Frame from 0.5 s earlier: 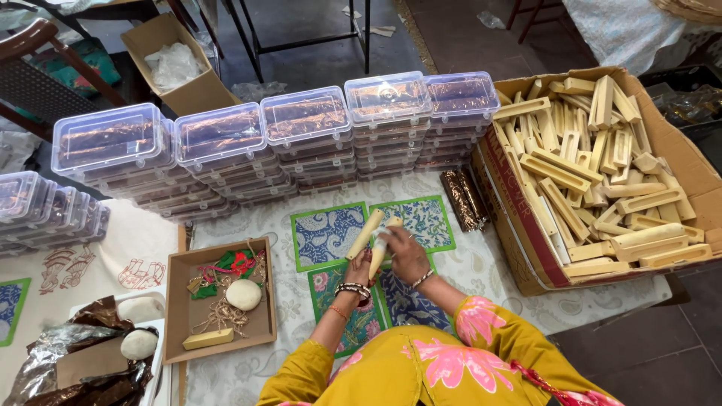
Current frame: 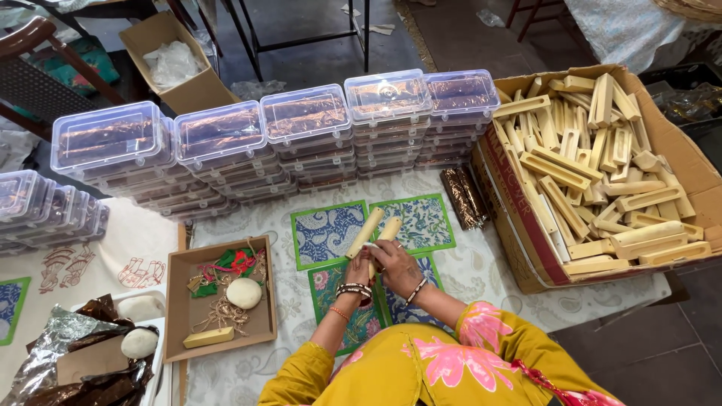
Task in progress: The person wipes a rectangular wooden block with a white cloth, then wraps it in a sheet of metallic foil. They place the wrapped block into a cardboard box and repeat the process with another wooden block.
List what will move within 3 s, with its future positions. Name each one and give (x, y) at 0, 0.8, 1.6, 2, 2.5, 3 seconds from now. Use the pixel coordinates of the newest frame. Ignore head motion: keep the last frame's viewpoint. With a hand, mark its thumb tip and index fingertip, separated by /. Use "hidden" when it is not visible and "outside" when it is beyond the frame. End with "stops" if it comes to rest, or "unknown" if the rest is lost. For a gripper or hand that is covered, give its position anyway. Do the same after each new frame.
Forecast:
pale rectangular wooden block: (381, 247) (384, 258) (378, 251) (389, 261) (384, 275) (383, 269)
small white cloth: (371, 247) (406, 234) (396, 251) (412, 237) (391, 260) (382, 266)
left hand: (362, 245)/(373, 257) (374, 263)/(377, 272) (368, 257)/(376, 263) (379, 264)/(385, 267) (378, 271)/(380, 279) (374, 264)/(378, 276)
right hand: (380, 263)/(371, 247) (410, 236)/(401, 222) (401, 254)/(397, 241) (416, 237)/(411, 225) (395, 260)/(389, 251) (386, 269)/(379, 259)

